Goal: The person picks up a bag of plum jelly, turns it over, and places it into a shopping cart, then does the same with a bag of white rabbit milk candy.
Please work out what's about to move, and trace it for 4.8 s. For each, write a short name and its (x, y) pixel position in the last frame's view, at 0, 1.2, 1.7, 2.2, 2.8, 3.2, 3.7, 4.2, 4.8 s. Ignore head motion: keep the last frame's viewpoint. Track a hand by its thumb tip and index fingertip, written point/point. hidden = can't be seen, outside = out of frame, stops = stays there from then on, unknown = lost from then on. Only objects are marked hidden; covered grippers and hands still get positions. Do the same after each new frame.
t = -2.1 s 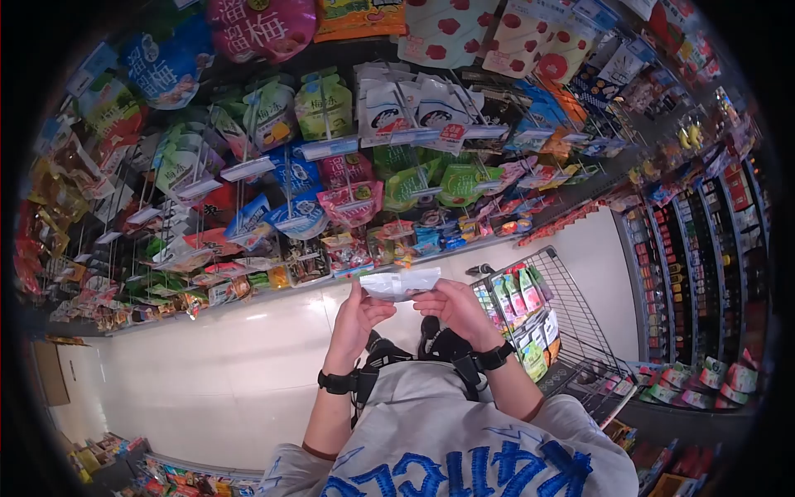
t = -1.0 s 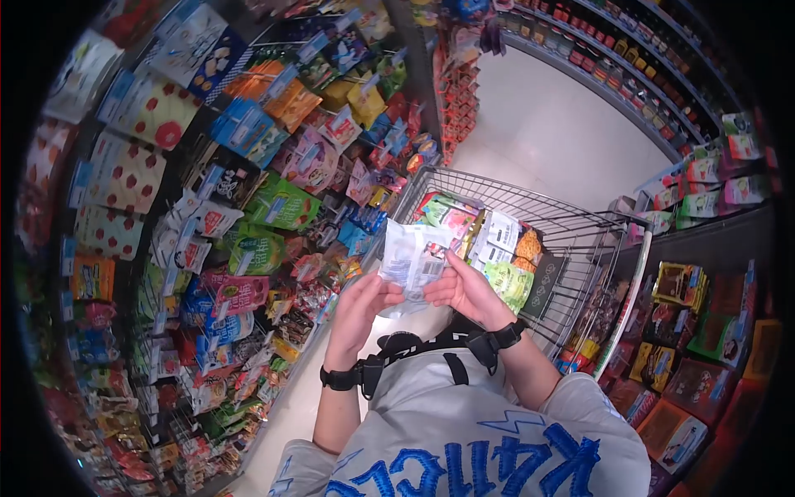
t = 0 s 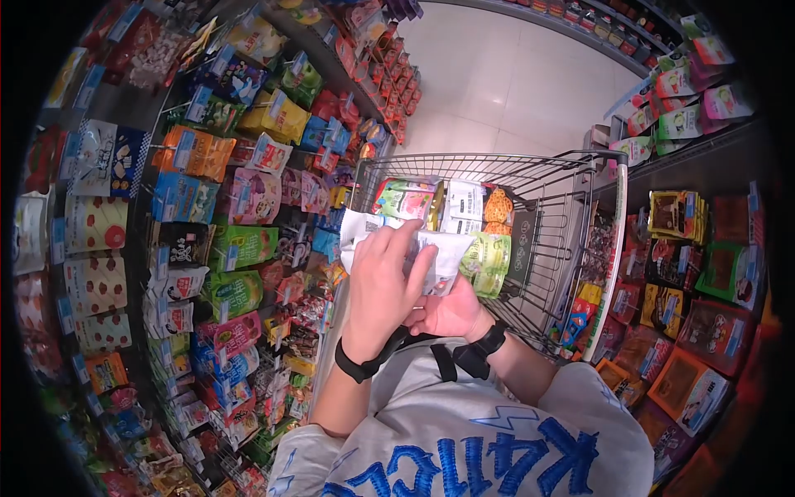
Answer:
small White Rabbit milk candy bag: (407, 251) (419, 218) (371, 239) (381, 229) (380, 233) (383, 231) (387, 226) (391, 227) (421, 253)
left hand: (428, 249)/(418, 225) (364, 237)/(333, 213) (319, 249)/(301, 230) (344, 260)/(343, 240) (342, 263)/(340, 243) (346, 261)/(342, 240) (351, 257)/(348, 236) (358, 258)/(353, 237) (355, 247)/(395, 229)
right hand: (448, 256)/(400, 273) (457, 231)/(412, 239) (447, 239)/(405, 237) (421, 281)/(408, 247) (414, 289)/(403, 259) (414, 292)/(404, 262) (418, 290)/(409, 262) (422, 289)/(413, 263) (456, 283)/(447, 260)

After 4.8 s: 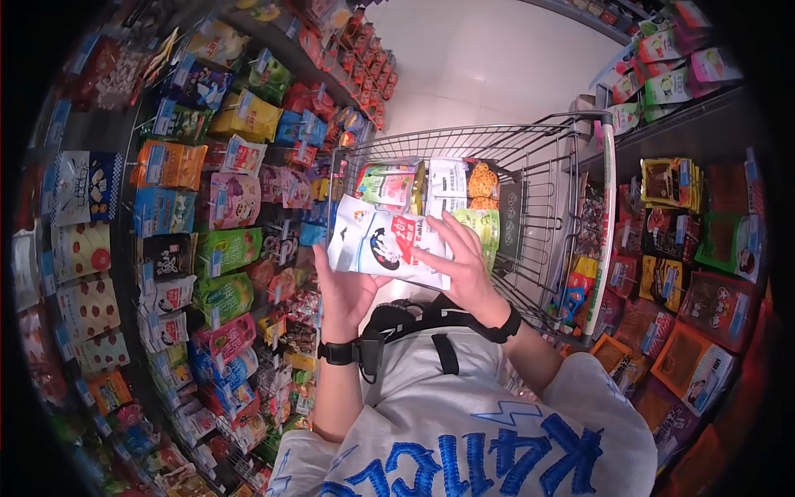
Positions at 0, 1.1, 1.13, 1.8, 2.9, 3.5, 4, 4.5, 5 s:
small White Rabbit milk candy bag: (390, 242) (465, 215) (465, 215) (430, 221) stops
small White Rabbit milk candy bag: (168, 331) (168, 331) (168, 331) (168, 331) (168, 331) (167, 331) (181, 349) (209, 382) (206, 403)
left hand: (317, 244)/(360, 221) (445, 225)/(445, 219) (446, 224)/(445, 217) (382, 248)/(389, 251) (226, 388)/(229, 380) (174, 347)/(170, 347) (191, 365)/(191, 361) (222, 401)/(221, 393) (225, 427)/(217, 418)
right hand: (430, 272)/(417, 248) (491, 230)/(496, 219) (492, 231)/(498, 220) (470, 248)/(480, 234) (219, 356)/(216, 344) (182, 335)/(169, 317) (191, 355)/(186, 345) (221, 395)/(216, 382) (228, 419)/(218, 404)

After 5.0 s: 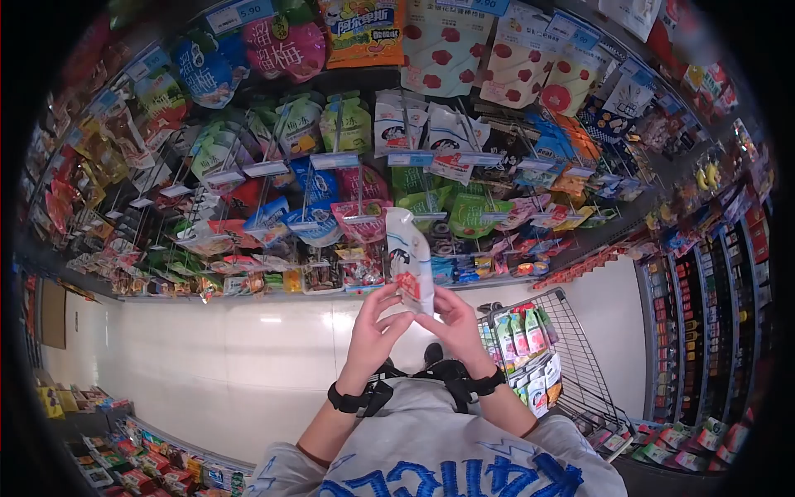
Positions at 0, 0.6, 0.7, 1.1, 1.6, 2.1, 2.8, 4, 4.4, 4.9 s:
small White Rabbit milk candy bag: (409, 261) (424, 260) (431, 259) (447, 250) (438, 254) (420, 262) (437, 313) (409, 290) (399, 295) (461, 313)
left hand: (407, 315)/(396, 287) (430, 298)/(416, 278) (438, 299)/(422, 278) (433, 293)/(415, 272) (454, 304)/(432, 274) (418, 295)/(416, 272) (427, 310)/(419, 287) (359, 298)/(390, 300) (360, 308)/(380, 305) (429, 297)/(427, 295)
right hand: (420, 316)/(424, 289) (456, 311)/(447, 288) (460, 311)/(448, 292) (470, 299)/(460, 287) (455, 325)/(459, 272) (469, 294)/(468, 263) (462, 302)/(465, 286) (452, 300)/(435, 285) (439, 319)/(434, 291) (495, 350)/(509, 317)

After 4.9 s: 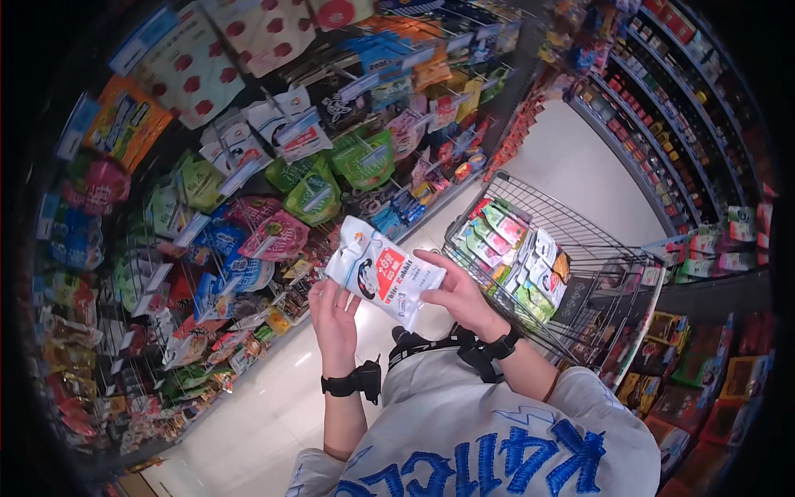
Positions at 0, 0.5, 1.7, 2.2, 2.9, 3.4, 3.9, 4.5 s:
small White Rabbit milk candy bag: (383, 272) (501, 250) (557, 267) (552, 259) stops
left hand: (331, 285)/(331, 283) (502, 248)/(497, 240) (551, 263)/(544, 257) (539, 255)/(533, 254) (427, 259)/(427, 259) (329, 267)/(332, 264) (287, 192)/(283, 185) (295, 154)/(280, 153)
right hand: (423, 295)/(420, 251) (542, 248)/(538, 240) (567, 277)/(572, 276) (562, 276)/(571, 272) (480, 280)/(489, 267) (387, 251)/(388, 243) (324, 160)/(327, 149) (311, 146)/(317, 130)

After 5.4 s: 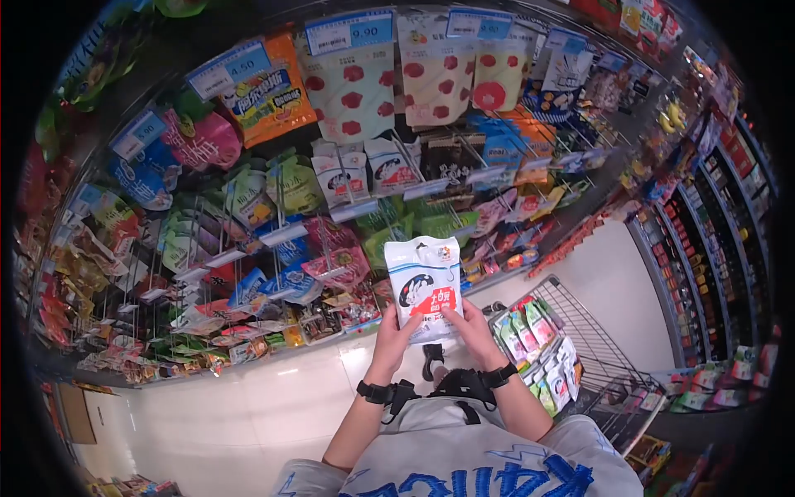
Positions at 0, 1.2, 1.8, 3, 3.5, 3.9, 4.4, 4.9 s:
large White Rabbit milk candy bag: (425, 288) (468, 298) (428, 327) (469, 308) (465, 305) (465, 301) (469, 301) (472, 302)
left hand: (419, 313)/(415, 301) (473, 362)/(451, 336) (444, 370)/(429, 343) (463, 372)/(450, 353) (463, 365)/(452, 348) (466, 365)/(453, 346) (472, 367)/(454, 346) (473, 369)/(454, 348)
right hand: (445, 309)/(441, 300) (495, 357)/(487, 316) (487, 363)/(498, 325) (496, 365)/(486, 338) (490, 366)/(479, 337) (490, 361)/(479, 334) (496, 358)/(482, 331) (498, 361)/(483, 333)

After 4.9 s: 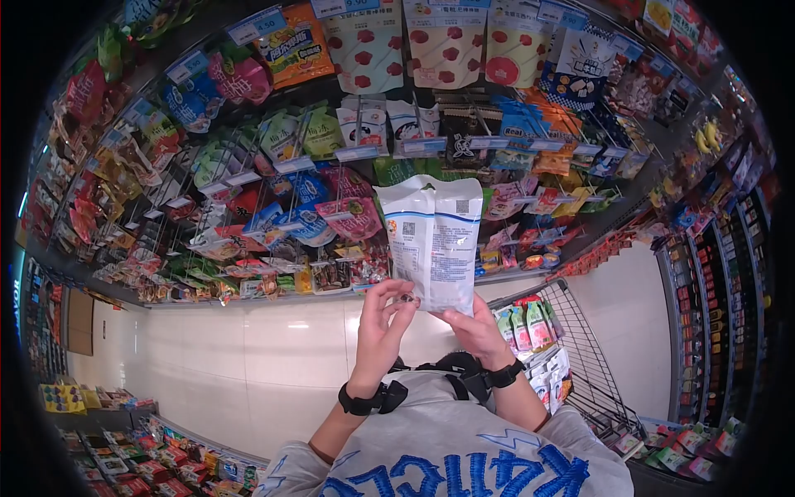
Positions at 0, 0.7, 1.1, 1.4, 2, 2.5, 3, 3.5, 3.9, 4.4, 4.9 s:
large White Rabbit milk candy bag: (432, 245) (390, 276) (405, 277) (407, 267) (415, 309) (406, 278) (387, 312) (419, 321) (490, 329) (561, 362) (579, 386)
left hand: (413, 307)/(401, 282) (388, 302)/(388, 283) (398, 308)/(392, 282) (401, 304)/(392, 281) (400, 311)/(391, 290) (379, 297)/(369, 273) (336, 298)/(353, 297) (382, 306)/(392, 306) (477, 343)/(478, 337) (562, 372)/(556, 371) (578, 391)/(574, 391)
right hand: (447, 313)/(441, 283) (449, 297)/(450, 267) (442, 302)/(440, 274) (444, 303)/(445, 274) (439, 306)/(442, 290) (437, 292)/(440, 262) (420, 297)/(398, 311) (441, 334)/(461, 311) (518, 355)/(533, 326) (565, 394)/(555, 389) (574, 407)/(574, 408)

